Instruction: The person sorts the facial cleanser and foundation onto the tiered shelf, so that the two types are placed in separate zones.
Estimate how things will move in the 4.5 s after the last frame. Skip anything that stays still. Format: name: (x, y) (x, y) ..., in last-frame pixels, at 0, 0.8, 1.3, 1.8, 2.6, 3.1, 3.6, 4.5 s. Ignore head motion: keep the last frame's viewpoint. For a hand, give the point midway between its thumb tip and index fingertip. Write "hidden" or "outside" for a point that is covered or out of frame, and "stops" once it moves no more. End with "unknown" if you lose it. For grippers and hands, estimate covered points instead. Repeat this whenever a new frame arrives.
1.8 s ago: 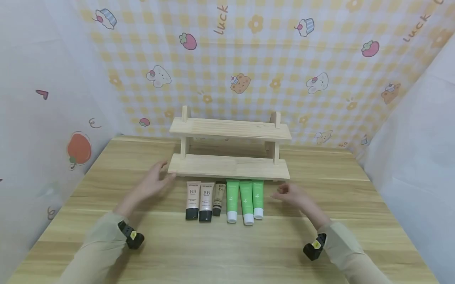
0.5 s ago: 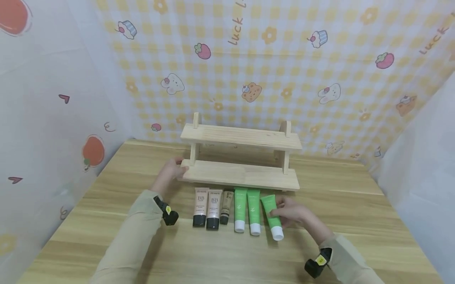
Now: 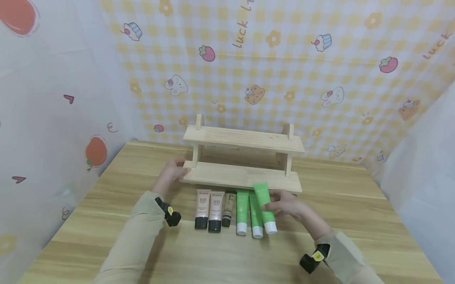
green facial cleanser tube: (265, 207) (242, 183) (236, 177) (227, 167) (217, 140) (215, 125) (214, 115) (210, 118)
right hand: (261, 202) (239, 180) (233, 174) (223, 163) (213, 137) (210, 123) (209, 114) (205, 118)

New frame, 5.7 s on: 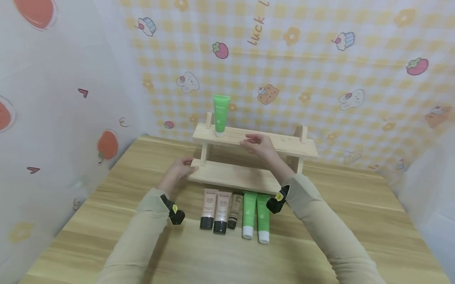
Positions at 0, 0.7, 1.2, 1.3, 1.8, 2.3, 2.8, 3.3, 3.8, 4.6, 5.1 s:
green facial cleanser tube: (263, 219) (263, 219) (263, 219) (263, 219) (263, 219) (262, 215) (266, 216) (268, 213) (265, 200) (257, 183) (259, 170)
right hand: (241, 138) (253, 158) (262, 178) (263, 183) (267, 205) (261, 210) (262, 211) (264, 205) (261, 195) (253, 180) (255, 168)

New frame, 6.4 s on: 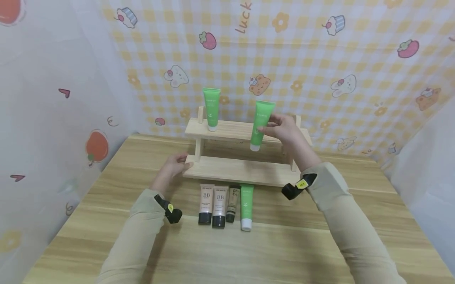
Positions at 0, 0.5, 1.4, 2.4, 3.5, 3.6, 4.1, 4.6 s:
green facial cleanser tube: (260, 125) (257, 112) (253, 114) stops
right hand: (257, 122) (254, 109) (250, 111) (257, 127) (252, 180) (252, 184) (243, 199) (241, 204)

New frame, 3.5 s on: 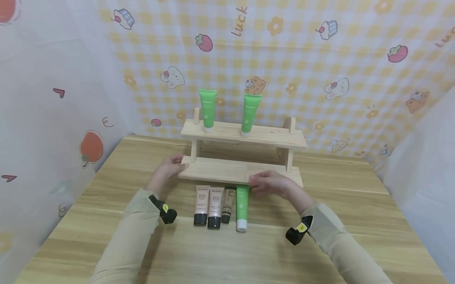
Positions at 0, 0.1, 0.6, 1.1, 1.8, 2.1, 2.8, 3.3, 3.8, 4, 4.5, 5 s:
green facial cleanser tube: (242, 208) (242, 208) (242, 207) (241, 208) (247, 206) (252, 200) (261, 181) (264, 175) (266, 170) (267, 168) (268, 166) (270, 164)
right hand: (248, 180) (247, 184) (239, 200) (237, 204) (242, 203) (245, 196) (256, 179) (260, 172) (262, 168) (263, 165) (265, 163) (267, 161)

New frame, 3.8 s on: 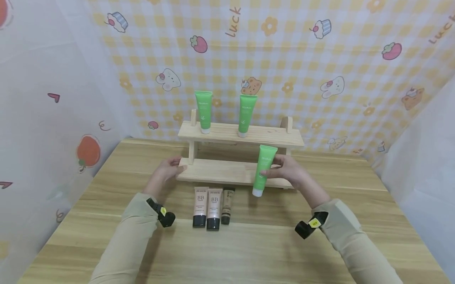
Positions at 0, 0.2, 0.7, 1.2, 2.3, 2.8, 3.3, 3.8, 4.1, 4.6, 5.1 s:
green facial cleanser tube: (263, 170) (264, 168) (265, 167) (268, 164) (277, 142) (283, 127) (281, 119) stops
right hand: (260, 168) (260, 165) (262, 163) (264, 161) (274, 140) (279, 125) (278, 117) (276, 116) (277, 117) (283, 126) (273, 142)

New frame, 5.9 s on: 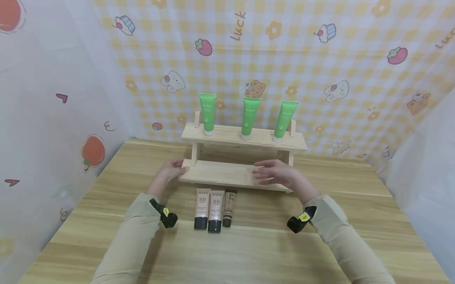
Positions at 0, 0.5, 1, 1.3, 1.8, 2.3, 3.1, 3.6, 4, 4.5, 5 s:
small tan foundation tube with black cap: (229, 209) (229, 209) (228, 209) (226, 208) (227, 209) (230, 211) (227, 193) (224, 181) (219, 170) (209, 158) (206, 159)
right hand: (253, 168) (238, 191) (229, 200) (222, 203) (224, 204) (225, 206) (224, 187) (222, 176) (215, 166) (206, 155) (203, 157)

